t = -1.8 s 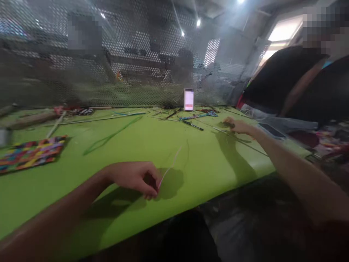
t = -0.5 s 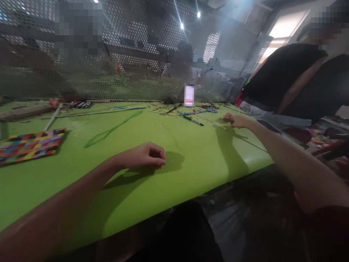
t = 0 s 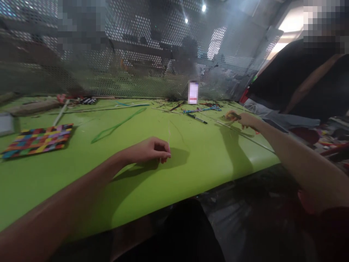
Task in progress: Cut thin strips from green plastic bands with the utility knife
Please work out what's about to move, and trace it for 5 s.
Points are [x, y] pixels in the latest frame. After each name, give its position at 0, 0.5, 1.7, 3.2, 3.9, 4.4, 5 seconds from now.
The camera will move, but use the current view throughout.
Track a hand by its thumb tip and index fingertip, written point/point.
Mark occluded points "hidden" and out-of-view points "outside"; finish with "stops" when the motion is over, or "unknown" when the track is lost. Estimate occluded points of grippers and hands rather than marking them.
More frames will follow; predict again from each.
utility knife with orange end: hidden [229, 102] [166, 146] [166, 144] [170, 137] [169, 144] [168, 142]
thin pale pink strip: [168, 142] hidden [152, 129] [126, 136] [126, 140] [124, 141] [138, 141]
left hand: [173, 157]/[167, 160] [169, 147]/[166, 151] [166, 143]/[162, 147] [160, 141]/[161, 142] [159, 137]/[159, 140] [158, 136]/[158, 140] [160, 138]/[161, 140]

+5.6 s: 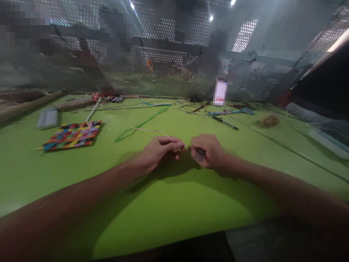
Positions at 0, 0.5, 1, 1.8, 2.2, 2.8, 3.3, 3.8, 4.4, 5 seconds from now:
utility knife with orange end: [200, 153] [191, 154] [190, 155] [190, 156] [190, 156] stops
left hand: [185, 146]/[183, 148] [184, 150]/[183, 152] [185, 151]/[184, 154] [185, 152]/[184, 155] [186, 152]/[185, 157] [186, 154]/[186, 156] stops
right hand: [192, 151]/[198, 156] [186, 152]/[189, 157] [185, 153]/[188, 158] stops

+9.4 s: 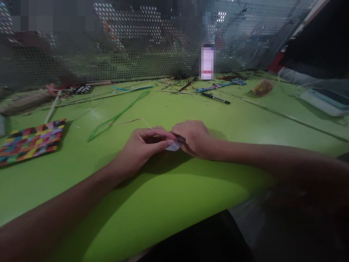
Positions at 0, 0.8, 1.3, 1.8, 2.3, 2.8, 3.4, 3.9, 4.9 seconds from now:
utility knife with orange end: [180, 140] [180, 140] [180, 140] [179, 141] [179, 141] [192, 129] [189, 132] [189, 132] [184, 126]
thin pale pink strip: [142, 119] [146, 124] [143, 119] [142, 120] [143, 119] [136, 116] [148, 114] [157, 117] [173, 131]
left hand: [175, 141]/[176, 140] [175, 139]/[175, 141] [176, 138]/[174, 142] [176, 138]/[176, 141] [176, 139]/[175, 143] [173, 131]/[171, 137] [173, 131]/[173, 139] [175, 133]/[174, 139] [177, 149]/[177, 151]
right hand: [175, 140]/[176, 140] [174, 138]/[177, 140] [173, 137]/[178, 140] [174, 137]/[177, 140] [174, 138]/[177, 141] [177, 127]/[175, 129] [178, 136]/[178, 136] [180, 138]/[181, 135] [176, 129]/[178, 130]

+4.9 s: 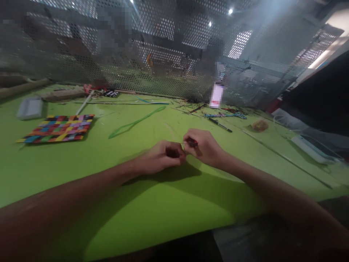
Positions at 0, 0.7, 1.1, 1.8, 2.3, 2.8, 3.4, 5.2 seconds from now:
utility knife with orange end: [193, 143] [199, 142] [193, 154] [195, 145] [196, 145] [203, 140] [222, 114] [309, 107]
thin pale pink strip: [183, 146] [187, 145] [186, 147] [195, 136] [204, 140] [214, 123] [203, 127] [240, 151]
left hand: [184, 162]/[183, 164] [186, 143]/[183, 154] [188, 151]/[183, 154] [186, 149]/[183, 153] [187, 151]/[183, 156] [187, 155]/[183, 159] [187, 160]/[183, 162] [186, 166]/[179, 168]
right hand: [185, 145]/[187, 146] [190, 143]/[191, 144] [187, 147]/[187, 150] [193, 146]/[188, 144] [188, 146]/[184, 149] [189, 142]/[189, 145] [205, 114]/[209, 116] [295, 95]/[289, 98]

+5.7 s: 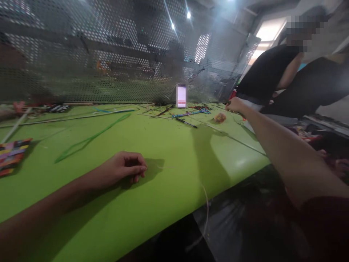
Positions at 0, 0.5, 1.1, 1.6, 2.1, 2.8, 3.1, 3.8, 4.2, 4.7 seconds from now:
utility knife with orange end: [229, 104] [229, 97] [230, 85] [164, 125] [160, 140] [171, 121] [162, 129] [154, 135] [146, 140] [155, 135]
thin pale pink strip: [206, 195] [209, 180] [176, 149] [206, 141] [147, 149] [145, 120] [134, 125] [125, 122] [122, 139] [146, 156]
left hand: [149, 169]/[144, 173] [149, 169]/[144, 173] [150, 162]/[147, 162] [145, 150]/[144, 152] [142, 146]/[141, 149] [102, 122]/[105, 124] [143, 142]/[148, 150] [155, 162]/[153, 164] [155, 163]/[155, 171] [147, 152]/[146, 158]

